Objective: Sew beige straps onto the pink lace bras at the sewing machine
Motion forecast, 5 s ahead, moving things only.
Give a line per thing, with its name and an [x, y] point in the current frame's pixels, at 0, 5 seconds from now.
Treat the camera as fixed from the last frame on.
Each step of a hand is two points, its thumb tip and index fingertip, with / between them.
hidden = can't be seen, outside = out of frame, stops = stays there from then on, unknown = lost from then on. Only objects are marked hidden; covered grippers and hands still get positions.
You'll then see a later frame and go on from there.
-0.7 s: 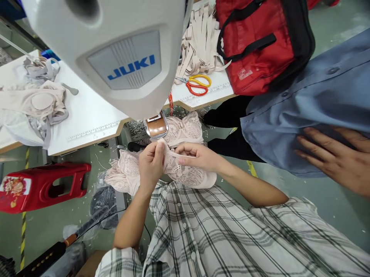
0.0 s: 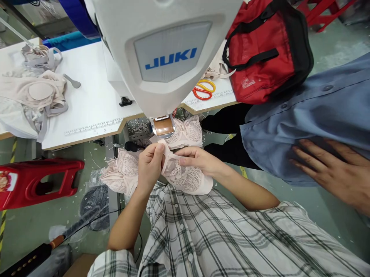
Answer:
pink lace bra with beige strap: [181, 171] [155, 154]
right hand: [178, 162]/[170, 159] [183, 141]/[176, 140]

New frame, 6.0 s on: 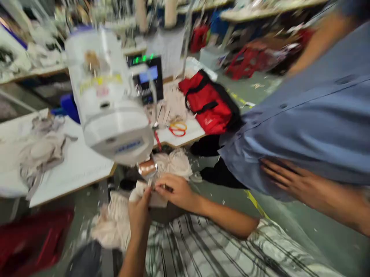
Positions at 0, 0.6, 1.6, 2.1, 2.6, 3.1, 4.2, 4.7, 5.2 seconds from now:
pink lace bra with beige strap: [147, 195] [146, 195] [150, 193] [150, 190] [149, 188] [153, 188] [149, 187] [138, 178] [135, 179]
left hand: [152, 186]/[158, 187] [154, 189]/[154, 186] [161, 192]/[158, 185] [156, 187]/[158, 190] [161, 190]/[162, 189] [163, 187]/[163, 188] [127, 202]/[140, 181] [153, 205]/[140, 176] [150, 190]/[150, 171]
right hand: [157, 190]/[156, 190] [156, 187]/[155, 187] [162, 191]/[164, 193] [161, 188]/[161, 190] [167, 185]/[168, 182] [168, 185]/[165, 185] [162, 186]/[159, 185] unknown

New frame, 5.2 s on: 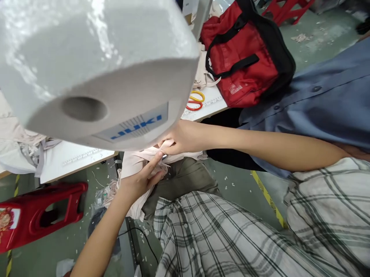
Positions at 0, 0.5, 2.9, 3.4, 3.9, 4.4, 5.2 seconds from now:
pink lace bra with beige strap: [142, 163] [143, 164] [145, 169] [143, 168] [157, 164] [176, 173] [170, 179]
left hand: [159, 174]/[159, 154] [164, 170]/[160, 149] [166, 164]/[156, 146] [165, 166]/[155, 147] [184, 177]/[159, 157] [179, 188]/[180, 181] [169, 177]/[172, 185]

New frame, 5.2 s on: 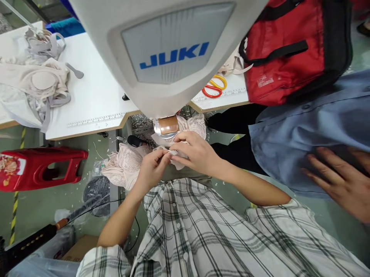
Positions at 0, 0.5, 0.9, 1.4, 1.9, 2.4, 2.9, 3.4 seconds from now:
pink lace bra with beige strap: [171, 156] [173, 157] [172, 148] [163, 151] [164, 153] [161, 153] [156, 150] [156, 148]
red and yellow scissors: [212, 87] [212, 87] [212, 87] [212, 107] [187, 161] [192, 164] [179, 162] [200, 153]
left hand: [171, 154]/[172, 162] [170, 153]/[172, 161] [164, 145]/[162, 155] [158, 146]/[162, 147] [160, 148]/[164, 155] [155, 151]/[156, 159] [155, 150]/[156, 156] [150, 148]/[153, 156]
right hand: [173, 154]/[171, 151] [173, 155]/[176, 152] [188, 132]/[182, 130] [212, 113]/[214, 102] [189, 167]/[184, 155] [194, 172]/[188, 158] [181, 167]/[174, 156] [199, 153]/[195, 145]

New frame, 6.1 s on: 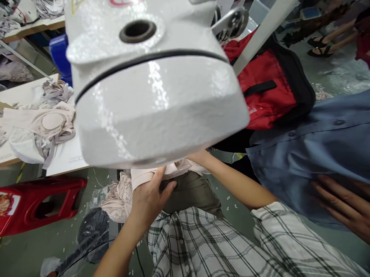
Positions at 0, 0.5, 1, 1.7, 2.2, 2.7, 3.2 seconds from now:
pink lace bra with beige strap: [151, 174] [152, 174] [151, 173] [149, 173] [147, 172] [173, 185] [201, 191]
left hand: [173, 184]/[165, 164] [173, 183]/[165, 164] [171, 182]/[163, 162] [169, 183]/[160, 163] [168, 184]/[155, 163] [197, 207]/[184, 184] [183, 204]/[184, 191]

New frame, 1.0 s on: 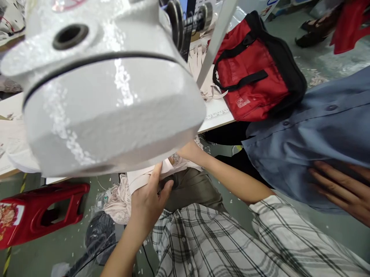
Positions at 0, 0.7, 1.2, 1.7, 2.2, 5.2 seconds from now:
pink lace bra with beige strap: [147, 174] [144, 174] [143, 173] [170, 184] [197, 188] [128, 204]
left hand: [168, 181]/[158, 162] [165, 183]/[155, 163] [164, 184]/[150, 163] [195, 204]/[179, 182] [180, 202]/[181, 189] [116, 224]/[119, 231]

